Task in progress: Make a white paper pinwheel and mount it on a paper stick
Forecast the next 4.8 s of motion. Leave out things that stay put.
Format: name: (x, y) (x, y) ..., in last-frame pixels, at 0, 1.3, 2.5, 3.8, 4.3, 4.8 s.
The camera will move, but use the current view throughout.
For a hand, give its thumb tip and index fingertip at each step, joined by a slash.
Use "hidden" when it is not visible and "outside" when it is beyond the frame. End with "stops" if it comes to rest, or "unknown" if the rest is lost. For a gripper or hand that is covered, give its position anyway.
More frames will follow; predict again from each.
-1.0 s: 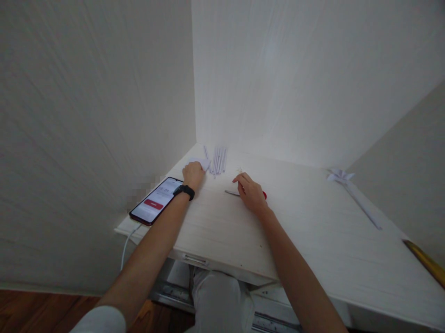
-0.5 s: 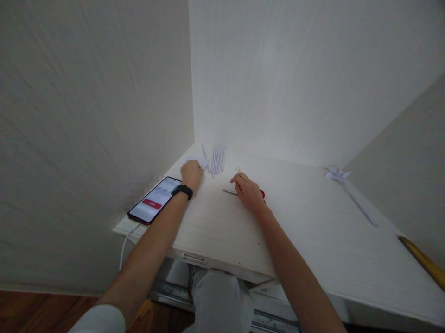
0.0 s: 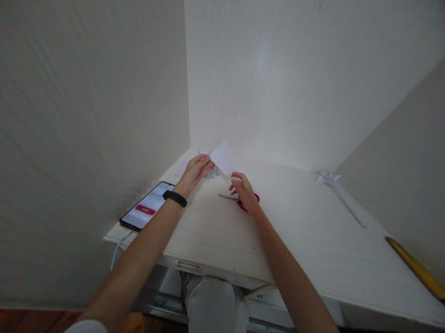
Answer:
square white paper sheet: (223, 158) (227, 174) (232, 178) (238, 169) stops
left hand: (211, 158)/(209, 159) (215, 159)/(223, 169) (228, 180)/(229, 177) (227, 178)/(224, 177) stops
right hand: (233, 180)/(231, 176) (242, 181)/(236, 175) (245, 174)/(243, 178) (250, 174)/(249, 175) stops

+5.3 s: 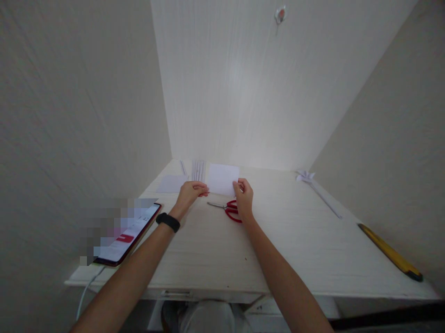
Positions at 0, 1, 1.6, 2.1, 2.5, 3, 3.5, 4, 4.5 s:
square white paper sheet: (223, 179) (223, 179) (217, 183) (217, 184) (217, 184) (214, 184) (215, 185) stops
right hand: (235, 182)/(234, 184) (236, 182)/(235, 184) (229, 190)/(221, 178) (228, 190)/(218, 179) (229, 190)/(220, 178) (223, 192)/(217, 179) (220, 192)/(217, 180) stops

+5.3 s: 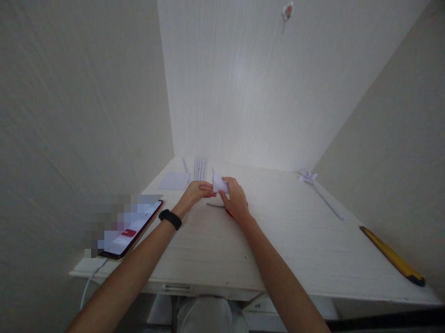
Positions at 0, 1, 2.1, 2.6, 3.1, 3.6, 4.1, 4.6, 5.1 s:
square white paper sheet: (220, 183) (220, 184) (220, 183) (217, 180) (215, 177) (219, 182) (223, 181) (226, 180) (229, 178)
left hand: (217, 193)/(215, 190) (216, 192)/(215, 189) (217, 191)/(215, 189) (214, 187)/(211, 185) (214, 185)/(213, 184) (218, 189)/(219, 189) (220, 190)/(218, 192) (212, 195)/(213, 190) (186, 193)/(177, 180)
right hand: (220, 191)/(221, 180) (220, 191)/(222, 179) (219, 191)/(222, 179) (222, 189)/(225, 178) (222, 188)/(227, 179) (218, 189)/(220, 192) (221, 187)/(223, 190) (224, 186)/(226, 190) (227, 184)/(230, 189)

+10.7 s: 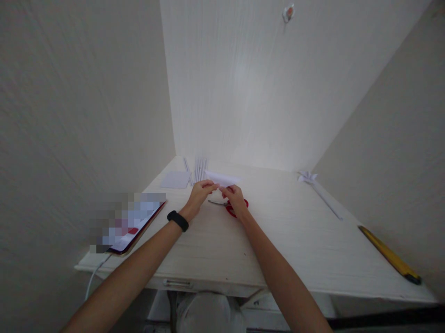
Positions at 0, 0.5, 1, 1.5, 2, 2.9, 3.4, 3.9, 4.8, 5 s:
square white paper sheet: (222, 179) (219, 177) (217, 178) (219, 178) (220, 176) (219, 186) stops
left hand: (221, 186)/(218, 189) (220, 184)/(216, 188) (221, 185)/(220, 185) (222, 186)/(221, 185) (216, 180)/(215, 181) (226, 194)/(225, 189) (222, 186)/(221, 186) stops

